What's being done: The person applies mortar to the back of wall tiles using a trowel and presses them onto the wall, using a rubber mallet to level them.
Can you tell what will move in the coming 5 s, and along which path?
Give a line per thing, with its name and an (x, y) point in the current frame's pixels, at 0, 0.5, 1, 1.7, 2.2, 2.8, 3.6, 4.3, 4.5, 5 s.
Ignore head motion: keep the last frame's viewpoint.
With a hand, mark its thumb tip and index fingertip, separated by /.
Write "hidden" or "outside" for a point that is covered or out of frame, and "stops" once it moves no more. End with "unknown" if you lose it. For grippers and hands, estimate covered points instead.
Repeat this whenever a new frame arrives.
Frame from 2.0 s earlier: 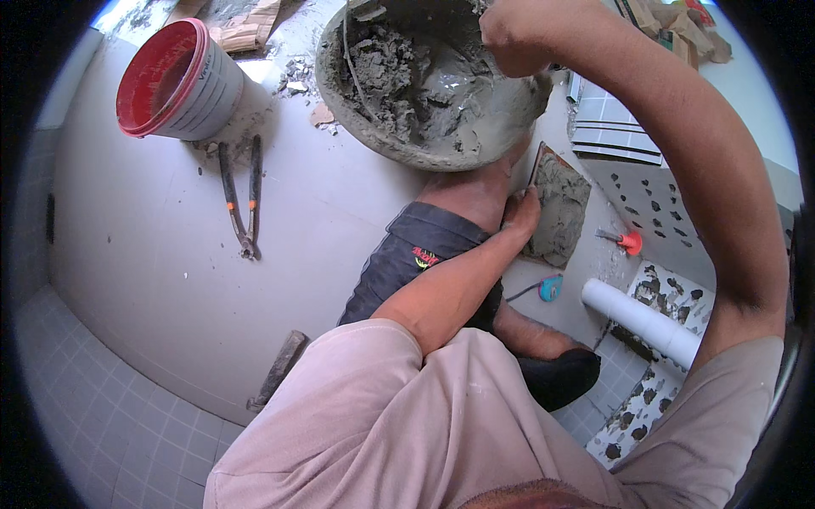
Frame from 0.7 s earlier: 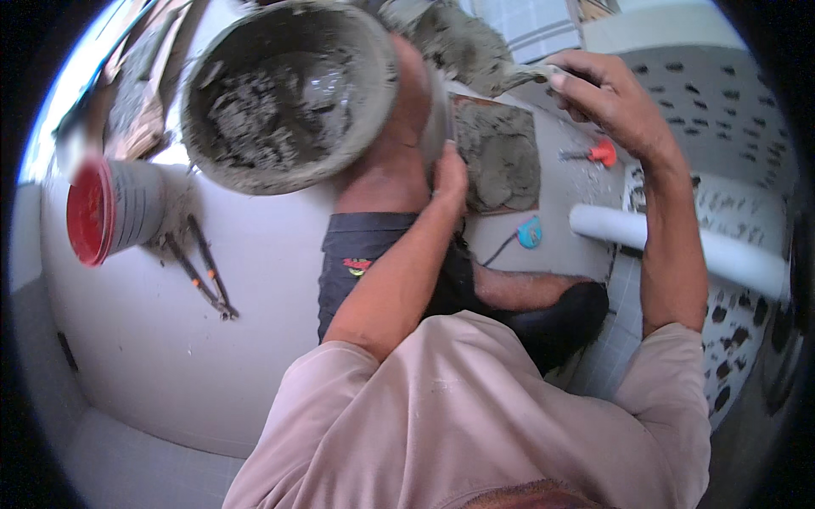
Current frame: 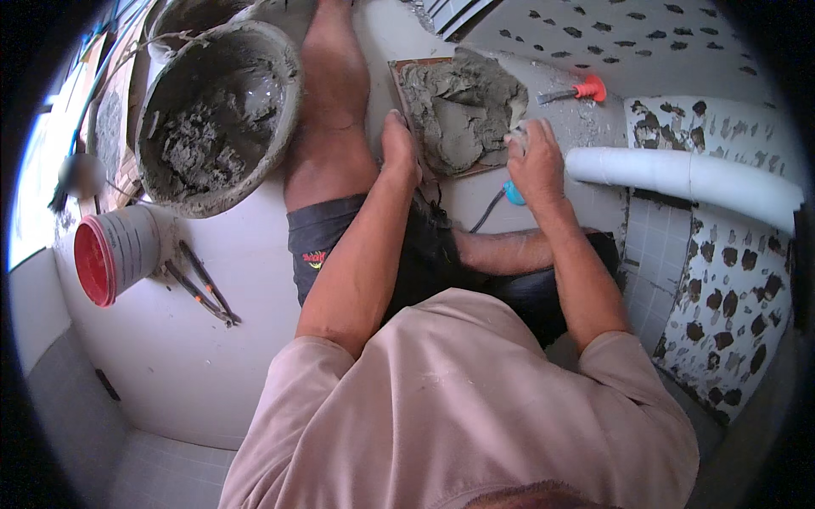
mortar trowel with wooden handle: (497, 102) (494, 104) (499, 131) (518, 147) (506, 128) (496, 94) (252, 122) stops
grey grid-pattern tile with mortared back: (456, 115) (458, 118) (457, 116) (455, 118) (459, 116) (458, 115) (460, 117) (494, 114) (505, 149) (622, 308)
left hand: (397, 112)/(425, 111) (399, 109)/(426, 109) (394, 107)/(423, 107) (396, 106)/(427, 105) (396, 104)/(424, 103) (397, 107)/(423, 106) (393, 103)/(427, 106) (438, 103)/(454, 102) (432, 124)/(448, 127) (622, 309)/(624, 305)
right hand: (515, 140)/(527, 129) (530, 126)/(537, 126) (520, 136)/(515, 150) (553, 165)/(559, 165) (524, 130)/(519, 144) (525, 110)/(534, 110) (544, 57)/(522, 50) (505, 172)/(499, 158) (551, 214)/(534, 200) (625, 403)/(617, 378)

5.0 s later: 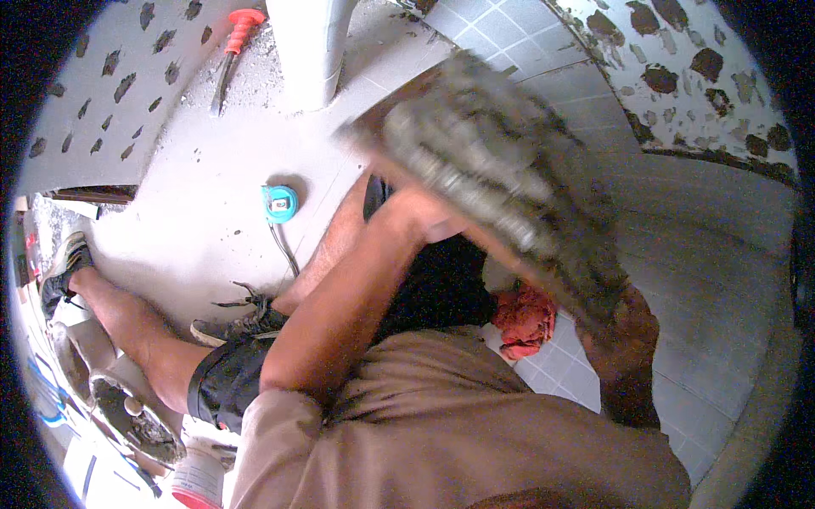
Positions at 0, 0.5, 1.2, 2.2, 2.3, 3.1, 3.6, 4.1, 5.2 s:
grey grid-pattern tile with mortared back: (497, 185) (477, 59) outside outside outside outside outside outside outside
rubber mallet with wooden handle: (492, 114) (492, 114) (492, 114) (492, 114) (492, 114) (484, 119) (486, 122) (352, 24) outside
left hand: (489, 194)/(505, 167) (463, 34)/(487, 39) outside outside outside outside outside outside outside
right hand: (610, 314)/(581, 274) (576, 130)/(534, 114) outside outside outside (509, 153)/(511, 133) (509, 153)/(513, 136) (386, 65)/(385, 50) (385, 32)/(391, 30)

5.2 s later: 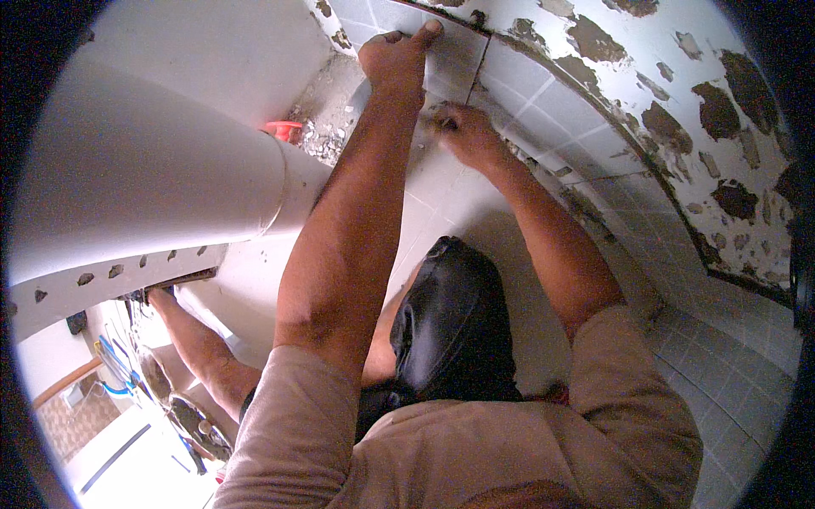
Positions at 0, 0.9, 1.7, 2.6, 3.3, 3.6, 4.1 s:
grey grid-pattern tile with mortared back: (420, 45) (394, 52) (423, 52) (397, 33) (389, 39) (410, 45) (425, 50)
rubber mallet with wooden handle: (369, 102) (344, 140) (406, 144) (353, 124) (335, 63) (355, 114) (414, 138)
left hand: (442, 37)/(415, 40) (512, 78)/(474, 55) (437, 19)/(403, 31) (478, 34)/(456, 36) (511, 53)/(486, 36) (437, 26)/(419, 30) (444, 26)/(413, 33)
right hand: (426, 135)/(435, 127) (424, 150)/(429, 135) (445, 168)/(453, 154) (423, 148)/(427, 132) (395, 106)/(402, 105) (431, 137)/(438, 126) (452, 149)/(455, 141)

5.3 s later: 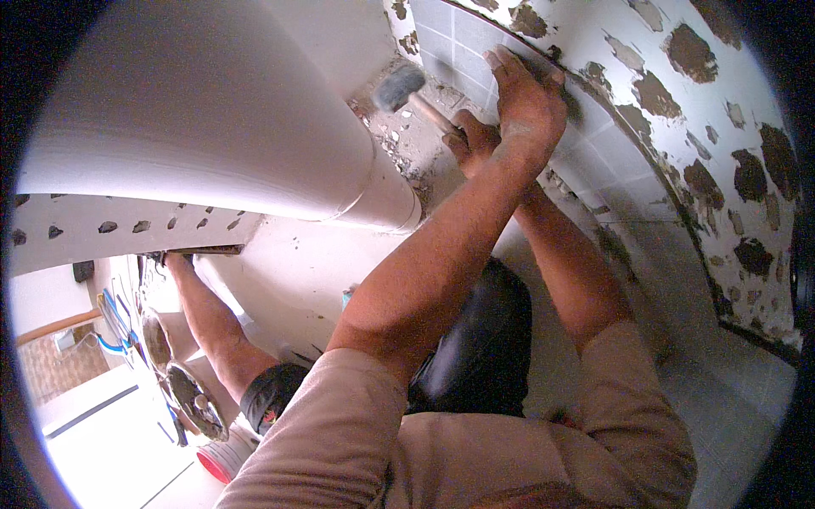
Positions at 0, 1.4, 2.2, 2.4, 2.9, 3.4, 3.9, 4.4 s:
grey grid-pattern tile with mortared back: (471, 59) (483, 62) (485, 83) stops
rubber mallet with wooden handle: (406, 93) (406, 113) (537, 194) (576, 275) (592, 302) (585, 311) (585, 310) (569, 311)
left hand: (548, 77)/(489, 49) (503, 34)/(457, 21) (520, 129)/(497, 118) (462, 274)/(457, 264) (421, 352)/(409, 321) (413, 328)/(400, 309) (396, 307)/(388, 315) (351, 289)/(334, 270)
right hand: (440, 139)/(454, 129) (479, 146)/(484, 141) (557, 254)/(570, 241) (584, 326)/(597, 316) (588, 345)/(601, 335) (582, 351)/(590, 340) stops

